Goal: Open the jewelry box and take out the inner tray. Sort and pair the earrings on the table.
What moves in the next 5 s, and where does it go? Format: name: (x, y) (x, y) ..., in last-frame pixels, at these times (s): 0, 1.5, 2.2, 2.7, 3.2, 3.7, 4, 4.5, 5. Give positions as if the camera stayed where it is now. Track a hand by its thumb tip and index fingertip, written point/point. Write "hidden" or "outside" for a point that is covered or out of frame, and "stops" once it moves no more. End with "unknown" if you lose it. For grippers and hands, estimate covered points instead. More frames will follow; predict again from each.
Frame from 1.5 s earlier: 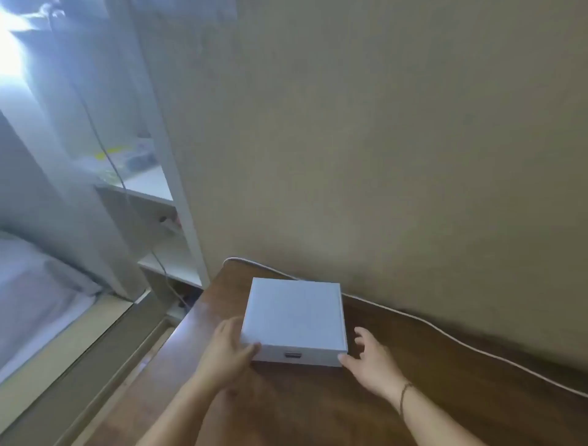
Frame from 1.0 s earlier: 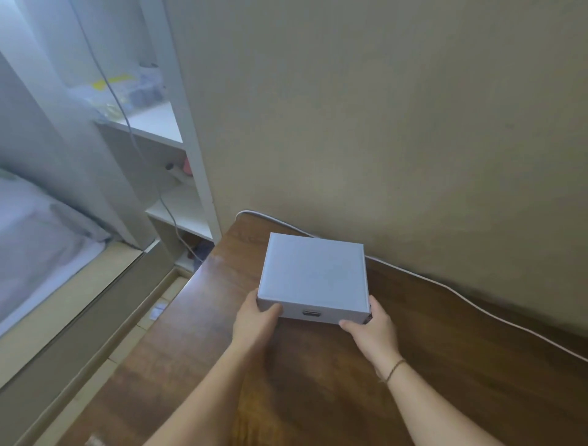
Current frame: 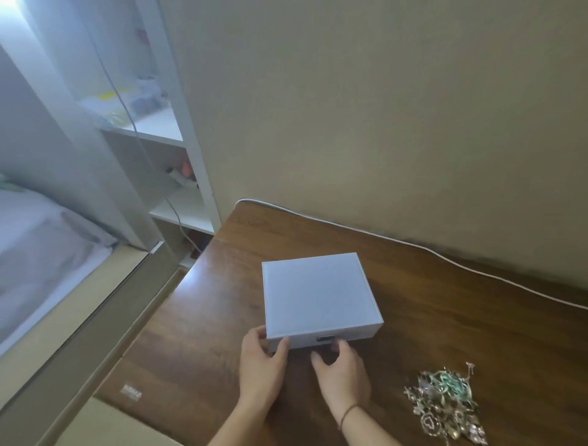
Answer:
white jewelry box: (320, 303) (304, 255) (295, 208) (295, 208) (315, 266) (320, 276) (331, 278) (318, 280) (318, 280)
inner jewelry tray: hidden (313, 299) (314, 295) (340, 277) (427, 301) (422, 291) stops
pile of mixed earrings: (446, 406) (446, 406) (446, 406) (446, 406) (446, 406) (446, 406) (446, 406) (468, 408) (438, 422)
gold beaded hoop earring: hidden hidden hidden hidden hidden (431, 421) (431, 421) (433, 427) (434, 433)
left hand: (285, 338)/(272, 328) (270, 256)/(262, 225) (272, 257)/(247, 236) (302, 241)/(306, 250) (380, 328)/(367, 320) (381, 325)/(373, 328) (396, 324)/(387, 322) (476, 409)/(472, 358) (428, 357)/(432, 345)
right hand: (315, 348)/(330, 341) (307, 296)/(302, 280) (291, 279)/(295, 277) (372, 269)/(388, 248) (463, 307)/(473, 303) (464, 340)/(461, 331) (466, 392)/(460, 389) (486, 402)/(478, 375) (432, 410)/(424, 366)

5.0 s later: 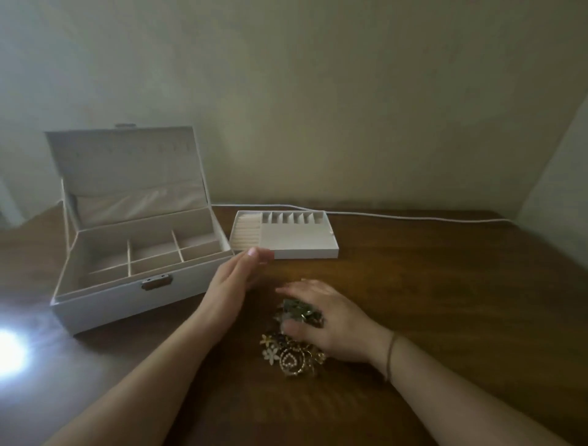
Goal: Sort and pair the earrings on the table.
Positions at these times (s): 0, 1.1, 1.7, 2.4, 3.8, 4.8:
pile of mixed earrings: (294, 342) (287, 396) stops
green ribbon earring: hidden (291, 356) (334, 313) (318, 285) (314, 295) (314, 295)
green ribbon earring: hidden (277, 355) (287, 346) (274, 324) (290, 277) (291, 280)
gold beaded hoop earring: (293, 360) hidden hidden hidden hidden (242, 441)
left hand: (256, 251)/(276, 255) (293, 302)/(310, 314) (288, 360)/(301, 330) (279, 313)/(283, 318) (250, 301)/(275, 309) (263, 299)/(260, 326)
right hand: (276, 320)/(273, 286) (332, 283)/(317, 282) (350, 283)/(343, 293) (299, 253)/(296, 250) (307, 279)/(301, 260) (281, 323)/(277, 330)

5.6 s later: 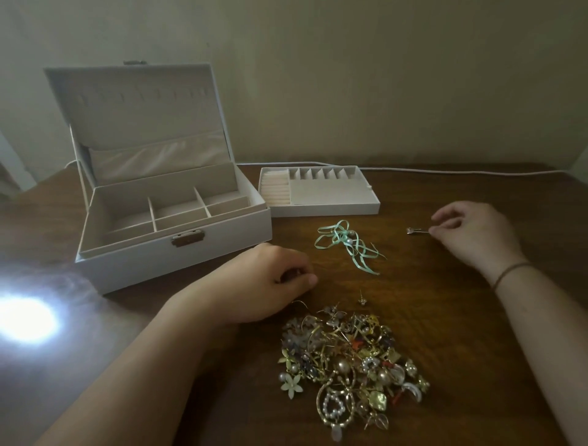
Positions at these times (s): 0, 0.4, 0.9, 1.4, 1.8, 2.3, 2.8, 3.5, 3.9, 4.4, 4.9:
long silver earring: (418, 231) (396, 246) stops
long silver earring: hidden hidden (338, 328) (336, 329) (334, 340) (413, 233) (395, 241) (395, 251) stops
round crystal stud earring: hidden hidden hidden hidden hidden (347, 321) (347, 321) (390, 277) (416, 252) (438, 272) (446, 317)
left hand: (317, 278)/(316, 287) (357, 329)/(370, 279) (316, 348)/(348, 279) (318, 301)/(324, 297) (327, 296)/(337, 292) (330, 299)/(352, 299) (285, 282)/(308, 291) (302, 285)/(324, 285) (363, 305)/(375, 292) (362, 317)/(368, 314) (314, 292)/(326, 288)
right hand: (428, 228)/(428, 219) (389, 199)/(386, 195) (386, 345)/(364, 333) (325, 340)/(330, 324) (363, 384)/(365, 364) (419, 237)/(416, 237) (400, 239)/(393, 232) (337, 319)/(329, 311) (406, 241)/(401, 233) (419, 278)/(411, 272) (453, 315)/(442, 305)

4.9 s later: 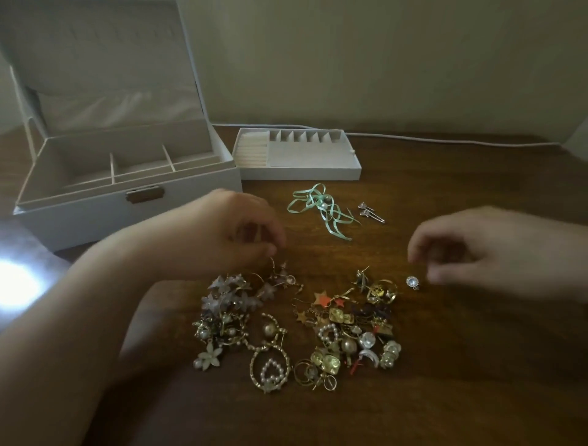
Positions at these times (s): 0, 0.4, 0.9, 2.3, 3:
left hand: (276, 253)/(290, 249) (250, 261)/(261, 254) (257, 260)/(253, 260) (291, 275)/(299, 267) (292, 289)/(297, 282)
right hand: (420, 280)/(408, 269) (392, 290)/(373, 270) (355, 302)/(335, 297) (368, 281)/(340, 278) (391, 296)/(368, 283)

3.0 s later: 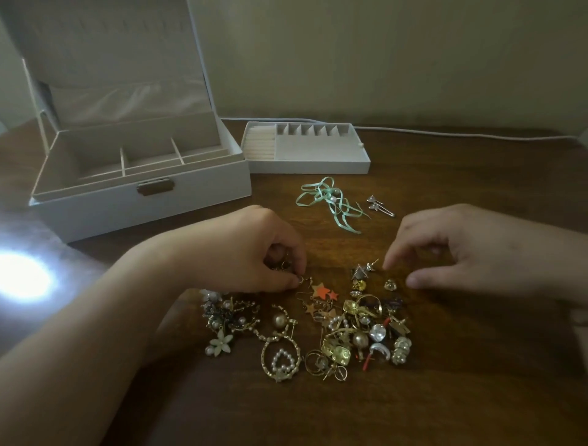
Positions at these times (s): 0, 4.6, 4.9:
pile of mixed earrings: (309, 324) (304, 331) (305, 335)
left hand: (302, 281)/(306, 274) (220, 287)/(247, 251) (244, 308)/(270, 276)

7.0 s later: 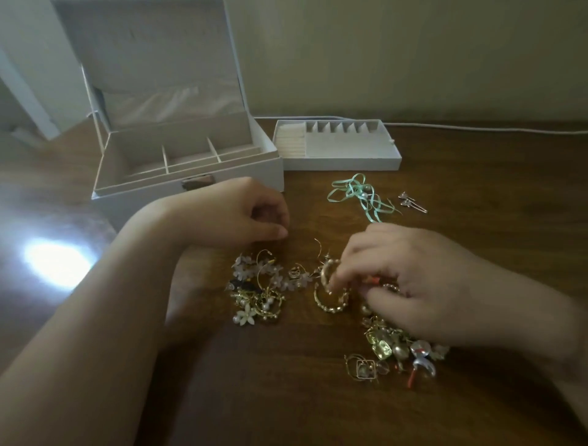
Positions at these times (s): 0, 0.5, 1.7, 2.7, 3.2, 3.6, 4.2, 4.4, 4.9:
gold beaded hoop earring: (332, 297) (394, 198) (482, 195) (482, 195) (482, 195) (482, 195) (482, 195) (482, 195) hidden
gold beaded hoop earring: (332, 275) (404, 188) (472, 192) (472, 192) (472, 192) (472, 192) (472, 192) (472, 192) hidden
flower hook earring: (321, 258) (321, 258) (321, 258) (330, 263) (546, 156) (540, 192) (567, 194) stops
small silver stud earring: (386, 262) (386, 262) (386, 262) (386, 262) (386, 262) (386, 262) (385, 265) (376, 247) hidden
left hand: (290, 233)/(293, 232) (301, 234)/(304, 231) (300, 224)/(316, 229) (307, 230)/(324, 227) (314, 236)/(330, 233) (315, 238)/(330, 234) (326, 252)/(332, 251) (363, 239)/(363, 219) (337, 198)/(343, 198)
right hand: (350, 284)/(322, 291) (402, 206)/(404, 209) (311, 282)/(301, 231) (326, 273)/(327, 266) (541, 159)/(537, 160) (537, 185)/(544, 179) (382, 263)/(366, 253) (378, 246)/(372, 240) (423, 260)/(412, 257)

